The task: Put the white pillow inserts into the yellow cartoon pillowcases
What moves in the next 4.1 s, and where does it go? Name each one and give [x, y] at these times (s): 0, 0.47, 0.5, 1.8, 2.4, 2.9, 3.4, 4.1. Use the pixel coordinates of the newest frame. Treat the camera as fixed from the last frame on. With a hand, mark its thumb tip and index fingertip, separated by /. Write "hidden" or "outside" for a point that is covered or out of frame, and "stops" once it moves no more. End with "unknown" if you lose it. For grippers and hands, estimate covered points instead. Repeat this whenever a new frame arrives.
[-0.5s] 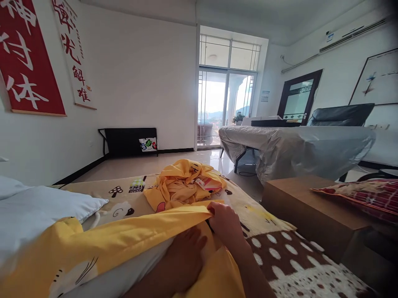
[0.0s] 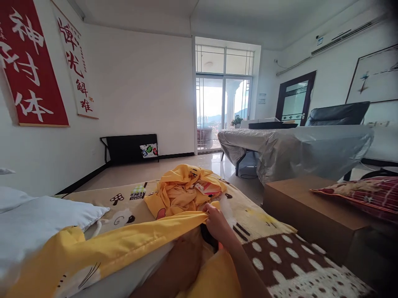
yellow cartoon pillowcase: [124, 248] [127, 246] [128, 245] [126, 253] [124, 253] [126, 255] [126, 254] [124, 258]
white pillow insert: [127, 280] [122, 275] [124, 276] hidden [127, 280] [125, 282] [130, 279] [121, 286]
left hand: [198, 258]/[200, 253] [217, 253]/[219, 247] [217, 251]/[219, 246] unknown
right hand: [211, 222]/[203, 216] [213, 223]/[201, 212] [214, 223]/[202, 212] [218, 223]/[209, 217] [212, 220]/[205, 214] [215, 223]/[210, 223] [210, 221]/[205, 218] [208, 228]/[201, 226]

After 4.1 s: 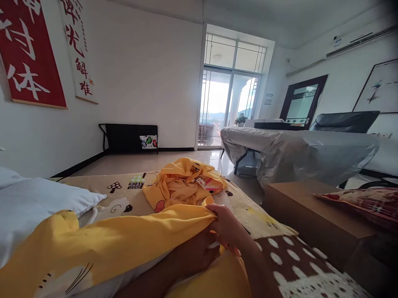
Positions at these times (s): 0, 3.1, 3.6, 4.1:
left hand: [220, 248]/[230, 248] [220, 246]/[221, 235] [217, 244]/[218, 234] [223, 248]/[224, 243]
right hand: [213, 224]/[206, 222] [215, 217]/[207, 213] stops

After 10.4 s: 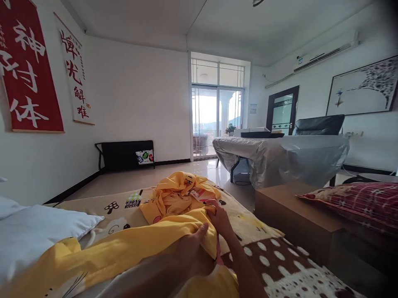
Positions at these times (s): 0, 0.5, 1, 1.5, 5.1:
yellow cartoon pillowcase: [131, 252] [129, 288] outside outside [137, 292]
white pillow insert: [115, 283] outside hidden hidden outside
left hand: [210, 224]/[219, 231] outside/[182, 259] outside [225, 174]/[208, 186] [66, 224]/[75, 196]
right hand: [207, 211]/[204, 204] [202, 185]/[193, 180] [218, 166]/[210, 165] [209, 153]/[221, 160] [228, 160]/[218, 160]

